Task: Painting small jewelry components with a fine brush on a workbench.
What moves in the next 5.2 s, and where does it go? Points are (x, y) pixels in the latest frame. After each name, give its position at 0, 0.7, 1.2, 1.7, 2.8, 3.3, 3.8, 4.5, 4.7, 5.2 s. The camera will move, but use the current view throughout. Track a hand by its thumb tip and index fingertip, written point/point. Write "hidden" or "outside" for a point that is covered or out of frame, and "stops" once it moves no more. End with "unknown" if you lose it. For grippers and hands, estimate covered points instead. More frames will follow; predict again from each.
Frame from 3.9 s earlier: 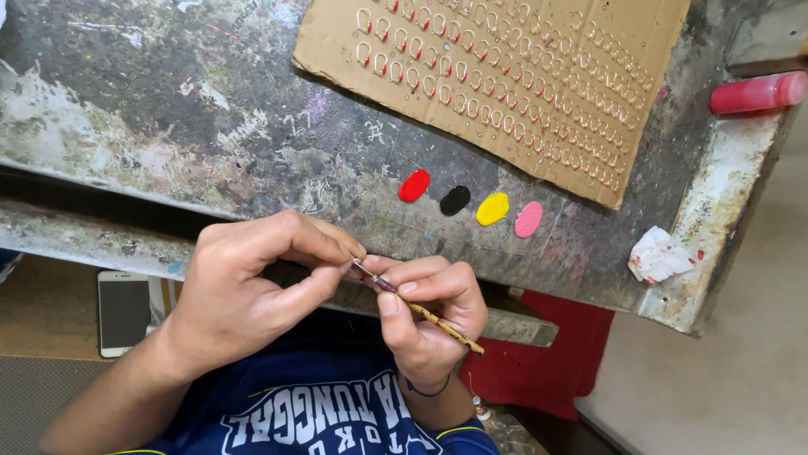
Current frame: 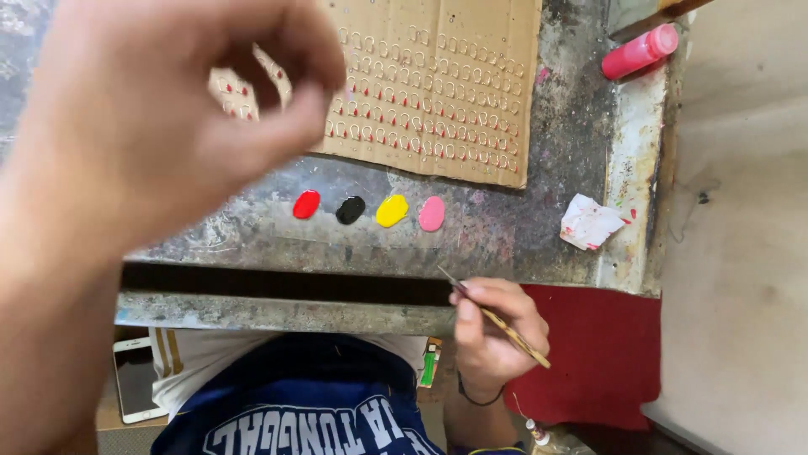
fine brush with wooden handle: (495, 318) (409, 252) (407, 250) (420, 251) (418, 249) (342, 348) (322, 340) stops
right hand: (469, 297)/(475, 294) (383, 231)/(383, 228) (383, 229)/(383, 225) (393, 229)/(400, 224) (391, 231)/(396, 224) (313, 336)/(329, 332) (284, 331)/(301, 331) stops

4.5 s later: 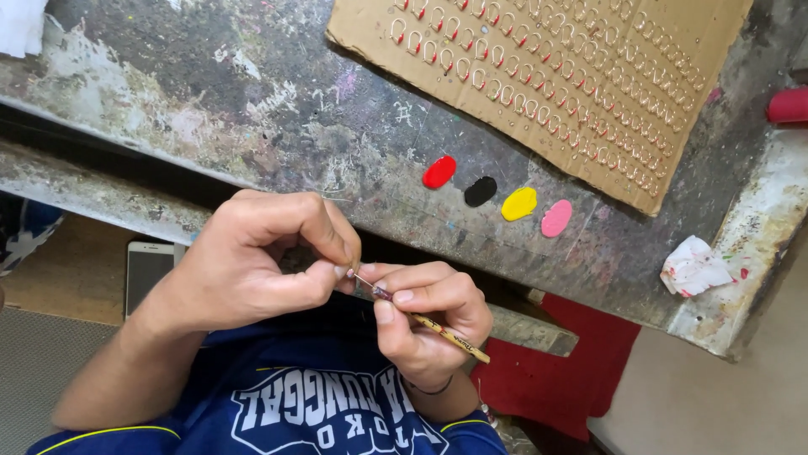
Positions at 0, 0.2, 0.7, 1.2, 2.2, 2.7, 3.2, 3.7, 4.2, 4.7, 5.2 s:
fine brush with wooden handle: (423, 320) (423, 320) (422, 319) (421, 320) (418, 318) (420, 320) (420, 317) (702, 321) (688, 325) (511, 254) (509, 236)
small metal jewelry piece: (350, 273) (350, 272) (350, 272) (348, 273) (347, 271) (347, 272) (347, 271) (375, 245) (366, 235) stops
left hand: (337, 263)/(327, 272) (337, 265)/(327, 272) (336, 264)/(324, 271) (336, 264)/(324, 271) (334, 265)/(324, 270) (335, 265)/(324, 271) (336, 263)/(324, 271) (362, 241)/(371, 238) (355, 231)/(359, 237) (356, 235)/(359, 242) (359, 233)/(349, 245)
right hand: (379, 301)/(404, 304) (380, 300)/(404, 304) (378, 301)/(401, 304) (378, 301)/(402, 304) (374, 302)/(399, 304) (379, 302)/(402, 303) (382, 303)/(405, 303) (695, 277)/(694, 298) (683, 292)/(687, 298) (492, 226)/(498, 226) (488, 212)/(493, 210)

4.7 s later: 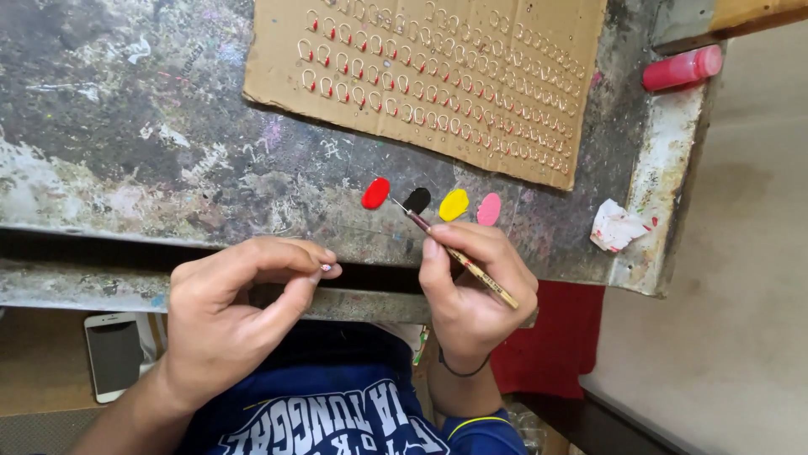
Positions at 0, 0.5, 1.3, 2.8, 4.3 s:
fine brush with wooden handle: (457, 254) (453, 239) (401, 311) (398, 309) (479, 330)
right hand: (436, 233)/(441, 232) (430, 221)/(434, 219) (365, 294)/(390, 299) (360, 292)/(382, 295) (454, 299)/(477, 303)

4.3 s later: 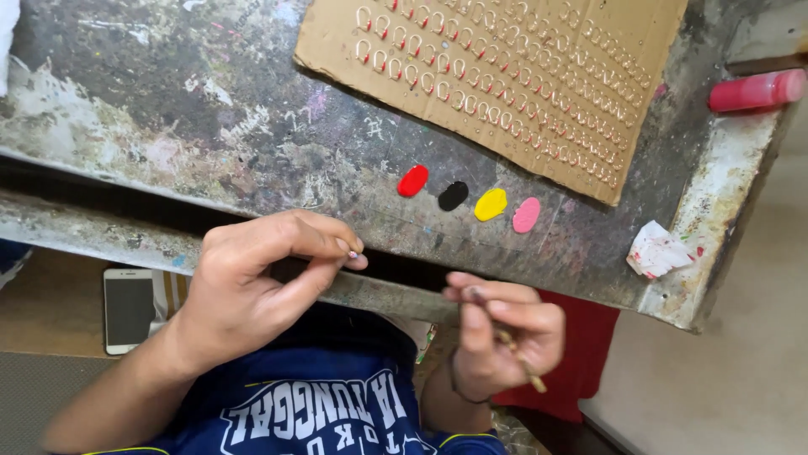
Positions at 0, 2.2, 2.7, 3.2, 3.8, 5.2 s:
fine brush with wooden handle: (502, 336) (612, 357) (608, 353) (584, 334) (531, 260) (449, 345)
small metal jewelry piece: hidden hidden hidden hidden (353, 284) (369, 293)
right hand: (480, 300)/(504, 307) (602, 330)/(605, 328) (601, 328)/(603, 327) (565, 310)/(569, 306) (509, 236)/(513, 231) (409, 321)/(433, 326)

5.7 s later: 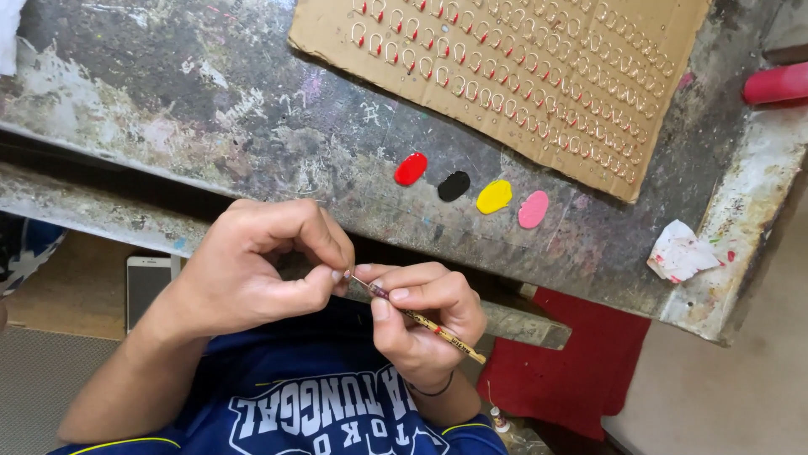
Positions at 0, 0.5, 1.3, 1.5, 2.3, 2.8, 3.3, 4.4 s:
fine brush with wooden handle: (419, 318) (419, 318) (417, 318) (417, 318) (416, 318) (415, 317) (417, 317) (693, 326)
small metal jewelry piece: (347, 273) (346, 273) (346, 273) (346, 273) (345, 273) (344, 273) (344, 272) (359, 244)
left hand: (334, 270)/(324, 275) (335, 268)/(324, 275) (333, 268)/(323, 275) (334, 268)/(324, 275) (334, 269)/(322, 275) (334, 268)/(322, 275) (333, 269)/(322, 275) (344, 241)/(350, 247)
right hand: (377, 299)/(398, 303) (374, 300)/(396, 300) (374, 300)/(397, 301) (374, 299)/(395, 300) (371, 299)/(393, 300) (372, 299)/(394, 300) (377, 301)/(399, 300) (688, 291)/(701, 295)

